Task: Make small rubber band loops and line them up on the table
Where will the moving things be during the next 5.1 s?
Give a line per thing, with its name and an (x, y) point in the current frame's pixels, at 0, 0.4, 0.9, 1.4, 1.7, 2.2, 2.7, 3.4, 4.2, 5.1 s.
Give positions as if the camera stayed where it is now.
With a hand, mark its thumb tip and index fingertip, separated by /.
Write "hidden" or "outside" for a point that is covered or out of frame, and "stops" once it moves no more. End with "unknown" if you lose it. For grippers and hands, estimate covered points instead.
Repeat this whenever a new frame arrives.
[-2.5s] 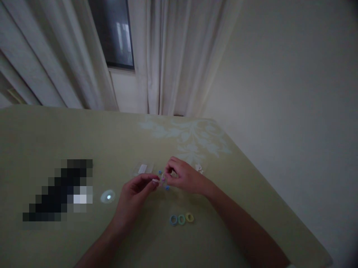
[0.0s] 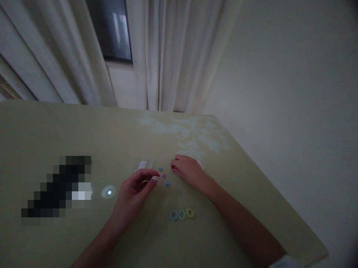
pale pink rubber band bundle: (156, 178) (157, 178) (158, 181) (160, 183) (158, 182) (145, 172) (139, 169) (162, 207) (163, 220) (167, 215)
left hand: (159, 178)/(158, 177) (159, 179)/(159, 175) (161, 180)/(162, 178) (163, 181)/(161, 179) (162, 180)/(160, 178) (150, 171)/(147, 170) (142, 168)/(140, 167) (159, 205)/(166, 208) (159, 217)/(162, 219) (164, 211)/(164, 216)
right hand: (174, 170)/(173, 170) (174, 171)/(175, 171) (173, 172)/(172, 171) (162, 180)/(162, 180) (161, 179)/(162, 179) (164, 176)/(167, 177) (176, 169)/(175, 170) (175, 170)/(175, 171) (190, 198)/(189, 197) (192, 198)/(191, 198)

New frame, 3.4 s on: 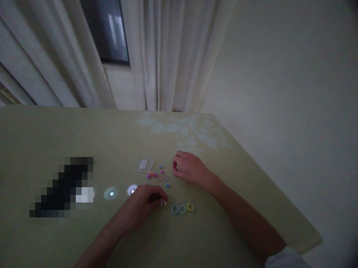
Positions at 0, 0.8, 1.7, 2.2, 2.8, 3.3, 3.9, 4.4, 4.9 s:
pale pink rubber band bundle: (163, 203) (165, 214) (169, 209) stops
coral rubber band bundle: hidden (190, 195) (192, 195) (192, 195) (195, 202) stops
left hand: (160, 201)/(168, 203) (161, 212)/(164, 214) (165, 206)/(166, 211) (164, 210)/(172, 213) (165, 218)/(172, 208) (155, 178)/(161, 172) (153, 178)/(154, 183) (162, 179)/(160, 181) (154, 179)/(155, 177)
right hand: (175, 168)/(175, 168) (190, 193)/(190, 193) (192, 194)/(192, 194) (193, 194)/(193, 195) (197, 204)/(196, 203) (189, 178)/(188, 179) (170, 174)/(170, 173) (165, 182)/(167, 181) (199, 196)/(199, 199)

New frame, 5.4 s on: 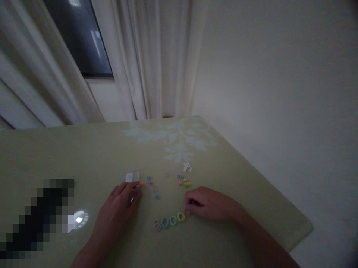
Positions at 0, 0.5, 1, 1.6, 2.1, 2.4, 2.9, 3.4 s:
orange bead: (141, 185) (144, 190) (141, 194) (139, 190) (152, 193) stops
left hand: (138, 192)/(140, 187) (141, 190)/(143, 193) (139, 192)/(140, 196) (135, 191)/(137, 195) (134, 195)/(140, 193) (153, 214)/(156, 218) (159, 219)/(161, 225) (132, 191)/(135, 192)
right hand: (189, 210)/(190, 212) (187, 202)/(190, 204) (178, 199)/(179, 199) (179, 195)/(180, 194) (180, 194)/(181, 192) (180, 192)/(181, 191) (180, 193)/(181, 192) (180, 188)/(180, 187)

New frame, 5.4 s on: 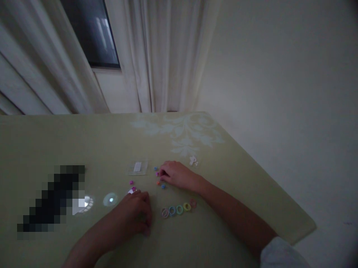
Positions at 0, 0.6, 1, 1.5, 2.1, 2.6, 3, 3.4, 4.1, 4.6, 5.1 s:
lilac rubber band bundle: hidden (171, 164) (177, 159) (159, 188) (157, 181) (155, 183) (154, 184) (153, 186) (153, 183) (151, 179) (151, 183)
left hand: (147, 230)/(150, 232) (146, 218)/(151, 218) unknown
right hand: (161, 178)/(160, 178) (173, 167)/(173, 165) (179, 159)/(172, 155) (161, 189)/(161, 189) (159, 184)/(158, 181) (157, 186)/(156, 184) (157, 187)/(156, 187) (157, 189)/(156, 189) (156, 181)/(157, 181) (155, 180)/(155, 180) (156, 182)/(157, 183)

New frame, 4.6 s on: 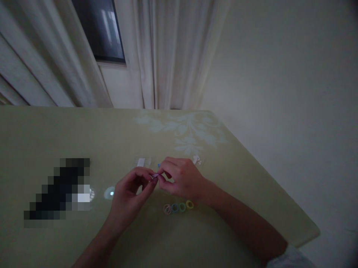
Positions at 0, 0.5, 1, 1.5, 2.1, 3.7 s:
lilac rubber band bundle: (156, 176) (155, 180) (159, 177) (159, 179) (156, 177) (159, 211)
left hand: (156, 180)/(150, 183) (157, 181)/(143, 183) (159, 185)/(143, 188) (161, 187)/(144, 191) (154, 179)/(144, 181) (155, 187)/(157, 191)
right hand: (160, 177)/(160, 177) (160, 179)/(161, 180) (161, 172)/(162, 171) (161, 171)/(156, 171) (159, 178)/(156, 177) (164, 203)/(164, 203)

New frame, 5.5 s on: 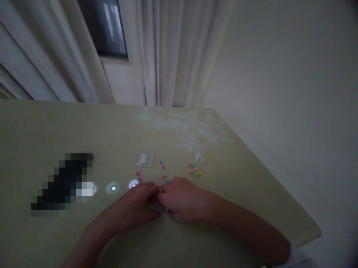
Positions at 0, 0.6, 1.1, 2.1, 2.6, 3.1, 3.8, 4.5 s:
left hand: (154, 212)/(158, 204) (152, 213)/(156, 205) (153, 212)/(156, 205) (155, 210)/(156, 206) (154, 210)/(156, 206) (155, 210)/(157, 206) (167, 193)/(166, 190) (166, 189)/(158, 195)
right hand: (169, 208)/(165, 203) (169, 208)/(170, 205) (170, 208)/(171, 207) (170, 212)/(169, 211) (170, 210)/(169, 207) (172, 209)/(171, 209) (167, 192)/(168, 188) (165, 192)/(166, 189)

